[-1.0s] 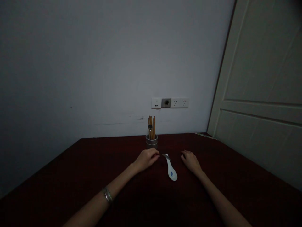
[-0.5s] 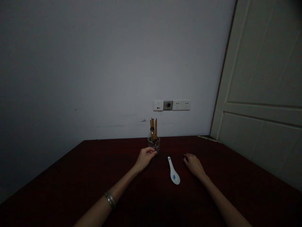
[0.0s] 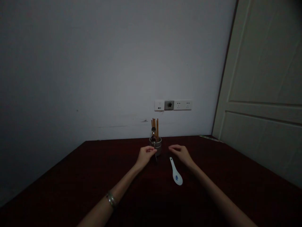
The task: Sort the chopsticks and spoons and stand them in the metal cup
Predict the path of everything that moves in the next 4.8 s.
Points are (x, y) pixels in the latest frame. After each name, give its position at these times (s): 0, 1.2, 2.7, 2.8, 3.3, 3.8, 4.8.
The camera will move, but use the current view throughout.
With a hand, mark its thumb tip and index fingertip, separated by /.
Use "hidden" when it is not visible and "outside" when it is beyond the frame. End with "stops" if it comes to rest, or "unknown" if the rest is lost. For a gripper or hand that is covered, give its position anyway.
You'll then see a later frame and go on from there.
large metal spoon: (155, 150) (155, 151) (161, 124) (161, 125) (155, 135) stops
left hand: (157, 150)/(155, 151) (157, 155)/(155, 154) (138, 148)/(141, 155) stops
right hand: (171, 149)/(169, 149) (155, 146)/(154, 148) (161, 124)/(161, 125) (161, 125)/(160, 126) (157, 135)/(156, 136) (158, 138)/(157, 139) (158, 139)/(158, 140)

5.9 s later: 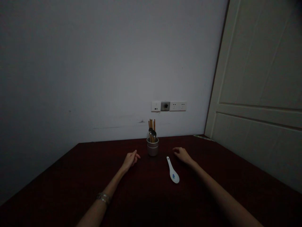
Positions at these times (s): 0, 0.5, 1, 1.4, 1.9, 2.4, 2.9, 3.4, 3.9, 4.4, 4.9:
white ceramic spoon: (173, 172) (173, 172) (173, 172) (173, 172) (173, 172) (173, 170) (166, 163) (153, 153) (153, 149) (154, 143) (154, 136)
left hand: (137, 150)/(139, 158) (140, 153)/(139, 161) (147, 154)/(146, 161) (166, 157)/(165, 160) (171, 156)/(169, 161) (171, 155)/(166, 161) (161, 147)/(157, 153) (147, 141)/(143, 146) (145, 141)/(141, 147) (151, 154)/(148, 159) (154, 159)/(152, 164)
right hand: (175, 153)/(172, 150) (178, 157)/(175, 153) (178, 157)/(175, 153) (178, 157)/(175, 153) (178, 157)/(175, 153) (178, 157)/(175, 153) (178, 157)/(175, 153) (161, 155)/(161, 162) (160, 152)/(160, 156) (158, 136)/(158, 140) (157, 128)/(158, 131)

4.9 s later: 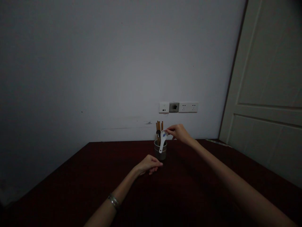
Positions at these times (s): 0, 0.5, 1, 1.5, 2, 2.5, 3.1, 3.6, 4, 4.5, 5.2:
right hand: (166, 130)/(166, 134) (163, 128)/(165, 131) (160, 140)/(162, 141) (160, 140)/(162, 142) (161, 140)/(163, 141) (165, 133)/(168, 138) (175, 149)/(175, 154) (176, 158)/(174, 158) (172, 134)/(171, 133) (160, 128)/(160, 128) (159, 130)/(159, 128)

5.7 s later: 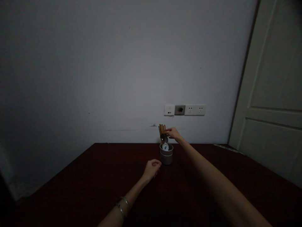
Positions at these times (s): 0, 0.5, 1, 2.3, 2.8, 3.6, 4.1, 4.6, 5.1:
left hand: (161, 162)/(161, 165) (161, 161)/(161, 162) (158, 161)/(159, 160) (165, 167)/(163, 152) (165, 169)/(163, 152) (145, 162)/(143, 155) (146, 163)/(144, 155) (171, 155)/(161, 143) (171, 153)/(165, 145)
right hand: (164, 133)/(165, 131) (165, 134)/(165, 132) (173, 137)/(172, 137) (172, 160)/(171, 149) (173, 163)/(170, 153) (183, 165)/(183, 161) stops

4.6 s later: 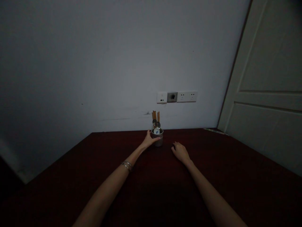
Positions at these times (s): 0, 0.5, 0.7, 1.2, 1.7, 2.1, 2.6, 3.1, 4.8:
large metal spoon: (158, 126) (158, 126) (155, 126) (123, 125) (97, 134) (97, 138) (96, 138) stops
white ceramic spoon: (157, 132) (157, 132) (154, 131) (122, 130) (95, 141) (95, 144) (94, 145) (94, 145) (97, 146)
metal cup: (157, 138) (157, 138) (155, 137) (124, 137) (98, 148) (97, 151) (96, 152) stops
bunch of wooden chopsticks: (156, 120) (156, 120) (154, 119) (121, 118) (94, 127) (94, 131) (91, 131) (91, 131) (87, 131)
left hand: (160, 139)/(152, 129) (161, 136)/(156, 130) (159, 136)/(154, 130) (126, 134)/(122, 130) (100, 146)/(96, 140) (100, 149)/(95, 142) (99, 149)/(94, 143) (100, 149)/(93, 143) (87, 144)/(87, 144)
right hand: (173, 147)/(172, 145) (173, 147)/(172, 145) (173, 147)/(172, 145) (173, 148)/(173, 145) (173, 149)/(174, 146) (173, 148)/(175, 146) (173, 148)/(174, 145) (173, 148)/(174, 145) (126, 139)/(126, 139)

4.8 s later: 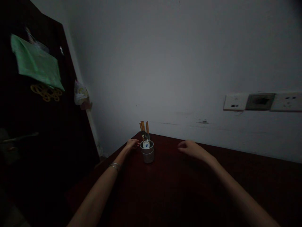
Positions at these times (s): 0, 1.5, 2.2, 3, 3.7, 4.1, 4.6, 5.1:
white ceramic spoon: (146, 146) (146, 146) (146, 145) (161, 133) (161, 151) stops
left hand: (139, 141)/(139, 141) (139, 145)/(141, 146) (143, 138)/(146, 139) unknown
right hand: (180, 149)/(179, 148) (148, 143)/(148, 143) (148, 140)/(149, 142) (164, 126)/(164, 129) (163, 144)/(163, 146) (163, 146)/(164, 149) (163, 142)/(165, 146) (151, 136)/(151, 137)

